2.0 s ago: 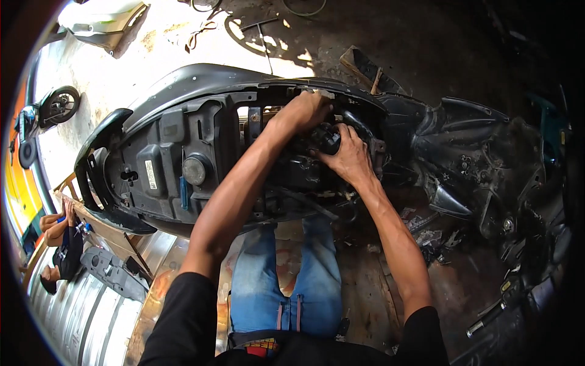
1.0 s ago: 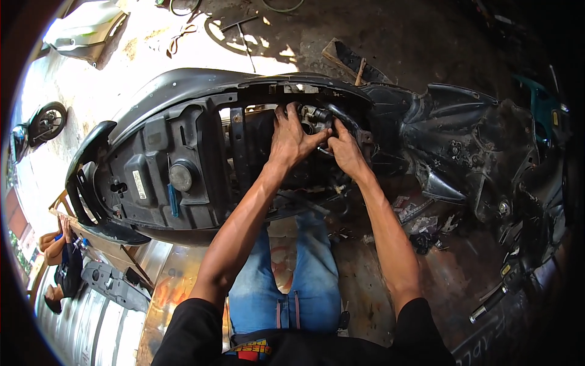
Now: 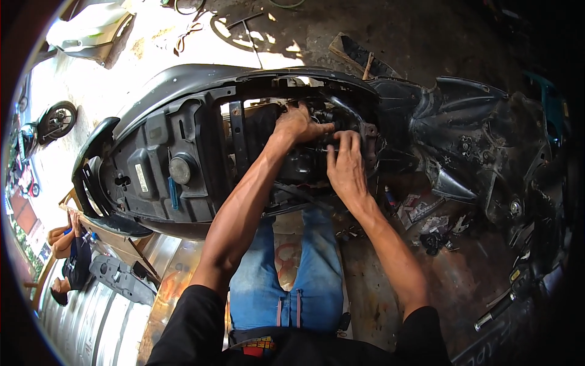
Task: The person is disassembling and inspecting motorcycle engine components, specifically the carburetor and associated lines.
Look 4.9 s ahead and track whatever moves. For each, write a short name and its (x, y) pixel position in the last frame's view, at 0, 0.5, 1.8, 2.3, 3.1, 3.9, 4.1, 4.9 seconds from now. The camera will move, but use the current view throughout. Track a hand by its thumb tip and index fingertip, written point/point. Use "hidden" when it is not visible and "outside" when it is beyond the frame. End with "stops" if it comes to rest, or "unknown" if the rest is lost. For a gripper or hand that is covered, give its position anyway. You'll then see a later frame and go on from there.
metal carburetor: (319, 115) (321, 119) (306, 118) (298, 121) (295, 123) (312, 124) (315, 121) (307, 124)
left hand: (330, 129)/(300, 102) (334, 132)/(299, 104) (319, 129)/(279, 113) (312, 130)/(278, 111) (312, 135)/(280, 114) (321, 136)/(302, 109) (324, 134)/(305, 108) (253, 128)/(255, 105)
right hand: (335, 150)/(337, 136) (338, 161)/(334, 154) (309, 150)/(330, 120) (387, 133)/(385, 127) (370, 119)/(367, 122) (388, 157)/(390, 142) (323, 166)/(335, 122) (305, 136)/(324, 112)

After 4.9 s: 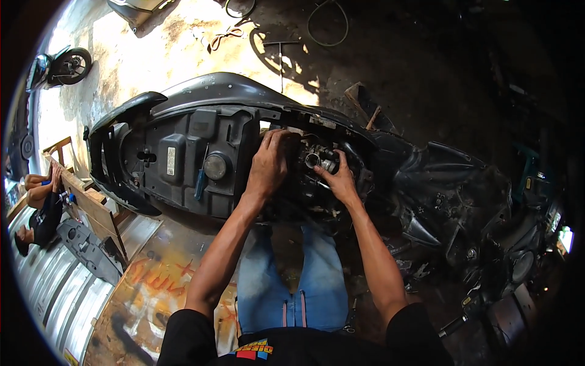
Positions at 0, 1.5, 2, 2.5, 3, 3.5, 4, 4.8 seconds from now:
metal carburetor: (319, 157) (310, 152) (307, 148) (304, 148) (306, 146) (312, 151) stops
left hand: (284, 150)/(292, 133) (293, 149)/(292, 141) (294, 150)/(293, 144) (287, 149)/(290, 136) (292, 150)/(302, 136) (294, 156)/(303, 137) (291, 162)/(301, 143) (290, 157)/(300, 141)
right hand: (316, 167)/(334, 151) (304, 167)/(326, 145) (298, 164)/(323, 141) (305, 167)/(317, 142) (295, 161)/(319, 144) (299, 162)/(322, 165) (303, 157)/(322, 163) (301, 160)/(326, 152)

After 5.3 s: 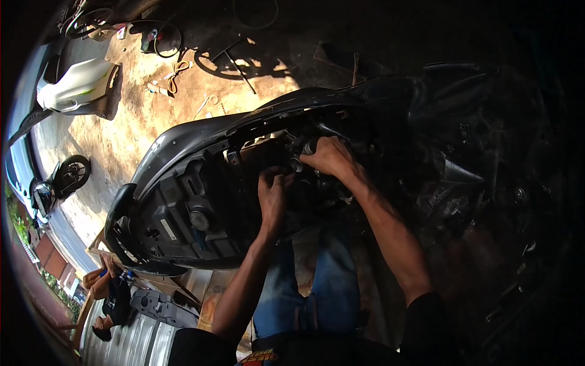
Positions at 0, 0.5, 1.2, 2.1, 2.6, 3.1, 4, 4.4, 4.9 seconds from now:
metal carburetor: (303, 149) (297, 150) (356, 102) (345, 105) (345, 105) (345, 107) (357, 109) stops
left hand: (279, 174)/(279, 166) (286, 166)/(283, 160) (281, 140)/(282, 134) (321, 141)/(318, 135) (319, 138)/(312, 133) (319, 133)/(313, 136) (313, 130)/(305, 135) (308, 128)/(301, 140) (312, 133)/(313, 136)
right hand: (299, 159)/(317, 155) (305, 147)/(322, 135) (374, 134)/(384, 112) (360, 120)/(367, 116) (361, 114)/(366, 121) (361, 113)/(366, 117) (365, 117)/(364, 118) (358, 127)/(355, 125) (369, 139)/(370, 133)

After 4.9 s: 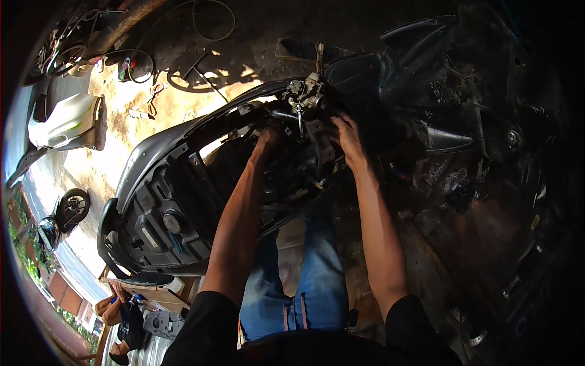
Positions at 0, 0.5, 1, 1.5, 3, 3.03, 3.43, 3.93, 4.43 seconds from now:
long green-handled screwdriver: hidden (382, 172) (382, 172) (377, 175) (270, 185) (271, 185) (246, 177) (238, 169) (246, 166)
left hand: (279, 126)/(282, 130) (262, 124)/(274, 138) (266, 130)/(270, 137) (265, 131)/(271, 137) (275, 122)/(290, 121) (275, 122)/(290, 121) (274, 125)/(291, 126) (281, 123)/(297, 128) (279, 123)/(294, 128)
right hand: (335, 119)/(338, 115) (375, 205)/(379, 200) (378, 192)/(383, 185) (375, 186)/(381, 181) (323, 196)/(340, 179) (324, 195)/(341, 178) (289, 174)/(321, 170) (283, 164)/(278, 139) (279, 164)/(302, 143)

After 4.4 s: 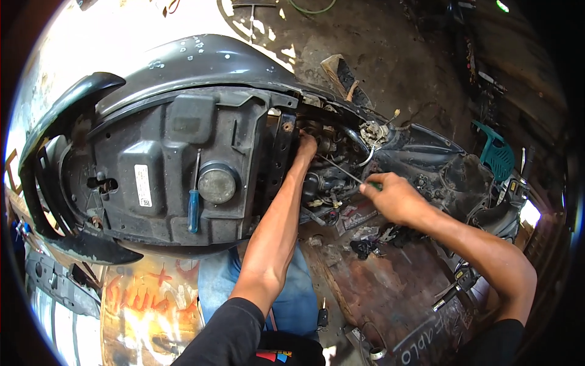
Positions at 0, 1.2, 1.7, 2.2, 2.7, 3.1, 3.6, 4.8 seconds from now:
long green-handled screwdriver: (349, 174) (377, 179) (369, 178) (368, 182) (376, 177) (378, 176) (376, 172) (427, 142)
left hand: (308, 125)/(307, 135) (326, 130)/(306, 134) (325, 132)/(314, 135) (321, 135)/(315, 135) (315, 136)/(311, 132) (314, 136)/(311, 132) (317, 134)/(312, 133) (336, 15)/(321, 22)
right hand: (364, 185)/(374, 177) (375, 186)/(364, 184) (373, 187)/(365, 186) (372, 193)/(365, 189) (366, 191)/(366, 183) (374, 202)/(372, 195) (369, 181)/(371, 183) (387, 176)/(394, 173)

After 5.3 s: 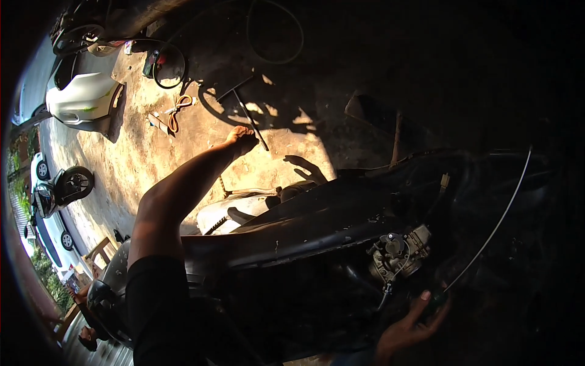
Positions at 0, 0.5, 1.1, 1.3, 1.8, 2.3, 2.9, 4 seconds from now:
long green-handled screwdriver: (492, 236) (502, 274) (482, 236) (464, 232) (430, 344) (381, 339) (336, 321) (427, 316)
T-handle socket wrench: (247, 113) (240, 109) (251, 99) (190, 92) outside (367, 359) (349, 338) (343, 351)
left hand: (255, 142)/(249, 143) (265, 147)/(261, 145) (245, 102)/(250, 98) (172, 78)/(179, 67) unknown
right hand: (431, 293)/(444, 286) (439, 304)/(446, 306) (424, 289)/(440, 282) (422, 280)/(439, 272) outside outside (363, 361)/(371, 345) (374, 362)/(390, 354)

